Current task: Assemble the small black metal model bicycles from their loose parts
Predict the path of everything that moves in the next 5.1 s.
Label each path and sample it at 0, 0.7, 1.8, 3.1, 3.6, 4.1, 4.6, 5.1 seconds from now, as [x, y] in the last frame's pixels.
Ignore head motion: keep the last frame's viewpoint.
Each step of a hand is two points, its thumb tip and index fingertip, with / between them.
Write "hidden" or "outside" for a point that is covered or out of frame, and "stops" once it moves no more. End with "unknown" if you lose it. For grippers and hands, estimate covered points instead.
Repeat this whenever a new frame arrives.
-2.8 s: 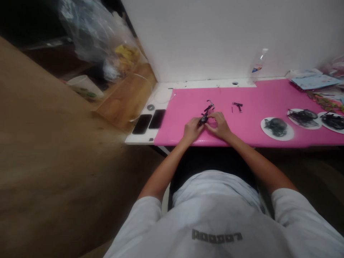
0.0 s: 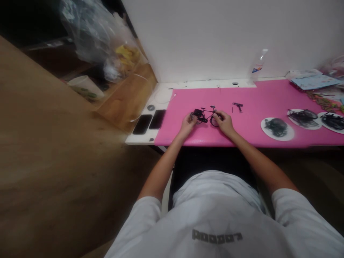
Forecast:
black model bicycle: [205, 116] [209, 118] [215, 112] [227, 117] [230, 120] [229, 120] [228, 119] [226, 123]
right hand: [213, 114]/[213, 114] [213, 115]/[215, 116] [222, 108]/[222, 107] [231, 108]/[227, 109] [227, 110]/[227, 109] [227, 109]/[226, 110] [228, 110]/[226, 110] [226, 110]/[223, 112]

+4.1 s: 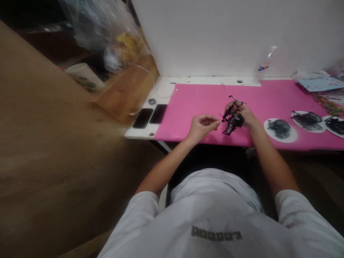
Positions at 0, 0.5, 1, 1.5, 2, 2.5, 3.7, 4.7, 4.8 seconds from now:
black model bicycle: [233, 118] [232, 117] [229, 121] [224, 119] [209, 110] [210, 110] [216, 105] [212, 105] [212, 105]
left hand: [222, 122]/[218, 121] [218, 124]/[217, 121] [221, 128]/[221, 126] [222, 124]/[218, 123] [208, 114]/[205, 115] [210, 116]/[208, 116] [214, 116]/[210, 111] [212, 118]/[212, 115] [212, 118]/[211, 116]
right hand: [231, 107]/[230, 108] [233, 108]/[230, 108] [231, 109]/[227, 110] [224, 108]/[221, 101] [217, 110]/[218, 115] [212, 117]/[217, 117] [219, 109]/[221, 111] [215, 110]/[216, 112] [215, 111]/[216, 112]

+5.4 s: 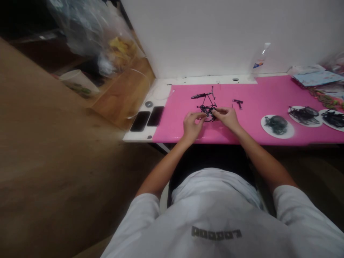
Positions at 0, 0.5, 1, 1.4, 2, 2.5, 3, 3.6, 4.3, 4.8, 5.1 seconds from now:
left hand: [206, 117]/[206, 115] [207, 117]/[207, 117] [206, 118]/[206, 118] [207, 117]/[206, 117] [207, 118]/[207, 118] [203, 113]/[197, 109] [208, 116]/[207, 114] stops
right hand: [210, 110]/[212, 111] [211, 110]/[211, 112] [211, 110]/[211, 112] [210, 110]/[211, 112] [210, 109]/[211, 113] [210, 109]/[212, 113] [210, 110]/[211, 113] [212, 109]/[211, 110] [210, 110]/[210, 111] [211, 110]/[210, 110] [218, 104]/[211, 113]

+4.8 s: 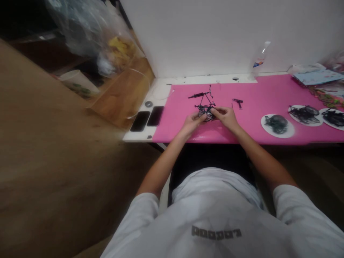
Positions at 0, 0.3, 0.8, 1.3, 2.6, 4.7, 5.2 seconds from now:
black model bicycle: [205, 105] [204, 105] [215, 114] [217, 115] [238, 96] hidden [314, 90]
left hand: [207, 115]/[208, 113] [206, 116]/[207, 114] [209, 122]/[209, 123] [208, 121]/[210, 121] [202, 117]/[207, 118] [202, 119]/[207, 120] [206, 122]/[207, 121]
right hand: [211, 109]/[210, 110] [217, 104]/[211, 113] [218, 105]/[221, 89] [220, 108]/[221, 105] [245, 95]/[247, 96] unknown

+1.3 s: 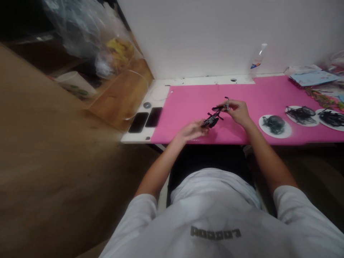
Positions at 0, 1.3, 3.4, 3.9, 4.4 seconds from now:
black model bicycle: [215, 115] [236, 97] hidden [311, 90] [311, 90]
left hand: [206, 122]/[208, 122] [200, 118]/[205, 119] [200, 119]/[205, 120] [204, 123]/[205, 121] [209, 133]/[207, 123]
right hand: [218, 109]/[219, 106] [242, 96]/[245, 96] unknown

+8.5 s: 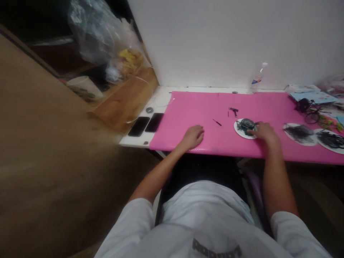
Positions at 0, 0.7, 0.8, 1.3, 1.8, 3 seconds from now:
white plate of dark green bicycle parts: hidden [235, 128] [235, 128] [235, 128] hidden [212, 128]
small black screwdriver: [218, 123] [218, 123] [216, 122] [208, 129] hidden hidden

